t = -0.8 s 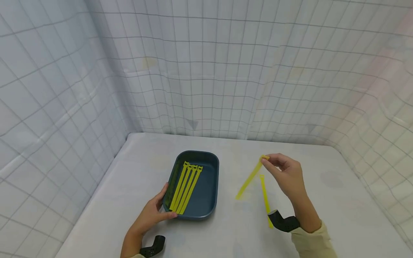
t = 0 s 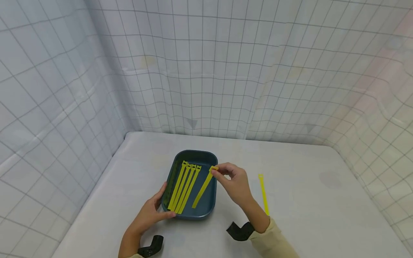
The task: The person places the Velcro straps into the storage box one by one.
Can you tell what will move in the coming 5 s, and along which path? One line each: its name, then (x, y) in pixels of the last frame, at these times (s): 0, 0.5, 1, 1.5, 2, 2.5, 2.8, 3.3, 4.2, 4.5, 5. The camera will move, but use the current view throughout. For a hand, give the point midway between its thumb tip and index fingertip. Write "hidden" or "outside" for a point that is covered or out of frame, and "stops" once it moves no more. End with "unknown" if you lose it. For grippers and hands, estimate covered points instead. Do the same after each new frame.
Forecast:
yellow Velcro strap: (204, 187) (197, 194) (194, 188) stops
right hand: (206, 171) (197, 178) (196, 168) (196, 168) (195, 168) (195, 166) (196, 166) (196, 165) (197, 164) (201, 163) (216, 165)

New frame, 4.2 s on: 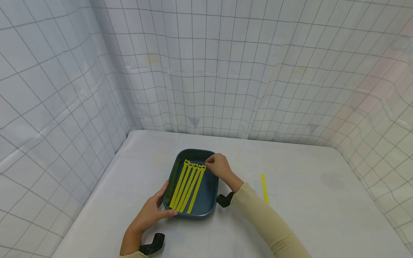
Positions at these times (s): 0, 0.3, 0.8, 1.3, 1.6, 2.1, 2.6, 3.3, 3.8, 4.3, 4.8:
right hand: (199, 163) (202, 162) (218, 164) (232, 167) (241, 170) (251, 171) (255, 175) (257, 176) (260, 172) (264, 169) (269, 171)

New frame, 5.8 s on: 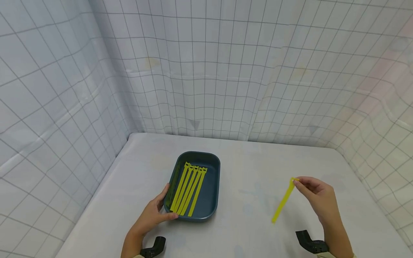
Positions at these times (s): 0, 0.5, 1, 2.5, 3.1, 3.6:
yellow Velcro strap: (284, 201) (268, 183) (236, 176) (207, 193) (205, 191) (205, 191)
right hand: (287, 181) (275, 165) (244, 156) (206, 173) (205, 169) (206, 168)

